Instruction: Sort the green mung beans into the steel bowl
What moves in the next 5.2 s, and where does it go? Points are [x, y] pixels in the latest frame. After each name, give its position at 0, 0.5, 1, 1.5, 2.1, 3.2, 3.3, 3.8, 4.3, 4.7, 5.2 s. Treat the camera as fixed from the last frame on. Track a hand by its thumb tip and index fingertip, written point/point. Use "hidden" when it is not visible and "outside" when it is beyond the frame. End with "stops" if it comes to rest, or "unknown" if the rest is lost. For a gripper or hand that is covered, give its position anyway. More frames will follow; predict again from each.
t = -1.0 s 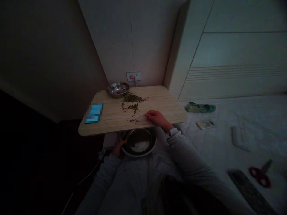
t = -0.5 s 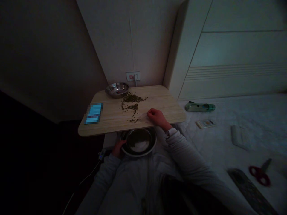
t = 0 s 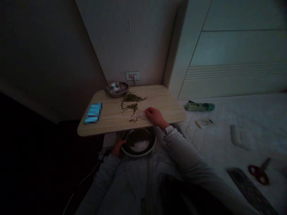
small clear plastic spoon: [141, 114] [140, 114] [140, 115] [142, 115] [140, 116] [140, 119] [140, 120] [140, 117] [139, 119] [140, 116] [140, 116]
right hand: [146, 111]/[145, 113] [145, 112]/[144, 114] [145, 113]/[144, 115] [147, 113]/[146, 115] [145, 113]/[145, 115] [145, 116]/[144, 118] [145, 117]/[144, 118] [145, 116]/[144, 117] [144, 117]/[143, 119] [145, 114]/[145, 116] [145, 114]/[144, 116]

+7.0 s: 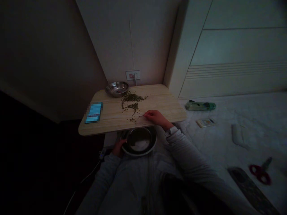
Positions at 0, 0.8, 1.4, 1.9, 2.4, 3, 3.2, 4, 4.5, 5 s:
small clear plastic spoon: [139, 118] [139, 116] [141, 116] [140, 116] [140, 116] [140, 116] [140, 116] [137, 120] [144, 110] [143, 112]
right hand: [145, 116]/[144, 117] [144, 115]/[144, 117] [146, 115]/[146, 117] [145, 115]/[145, 117] [145, 114]/[144, 117] [144, 114]/[144, 117] [144, 115]/[144, 117] [142, 117]/[141, 118] [149, 108]/[147, 109] [148, 110]/[147, 110]

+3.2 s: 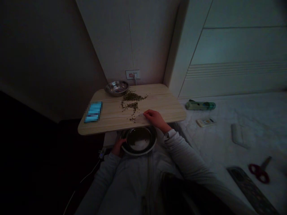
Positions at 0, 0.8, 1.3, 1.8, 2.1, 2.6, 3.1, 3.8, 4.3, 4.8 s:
small clear plastic spoon: [139, 116] [136, 119] [144, 109] [143, 111] [141, 115] stops
right hand: [144, 114]/[144, 117] [141, 116]/[141, 118] [149, 107]/[147, 108] [148, 110]/[147, 109] [146, 114]/[145, 113] [150, 113]/[148, 112] [150, 113]/[148, 113] [148, 115]/[146, 116] stops

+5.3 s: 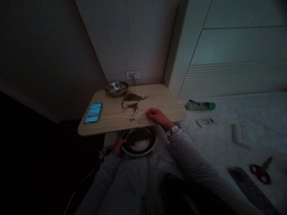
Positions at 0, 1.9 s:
left hand: [128, 139]/[126, 140] [131, 144]/[131, 135]

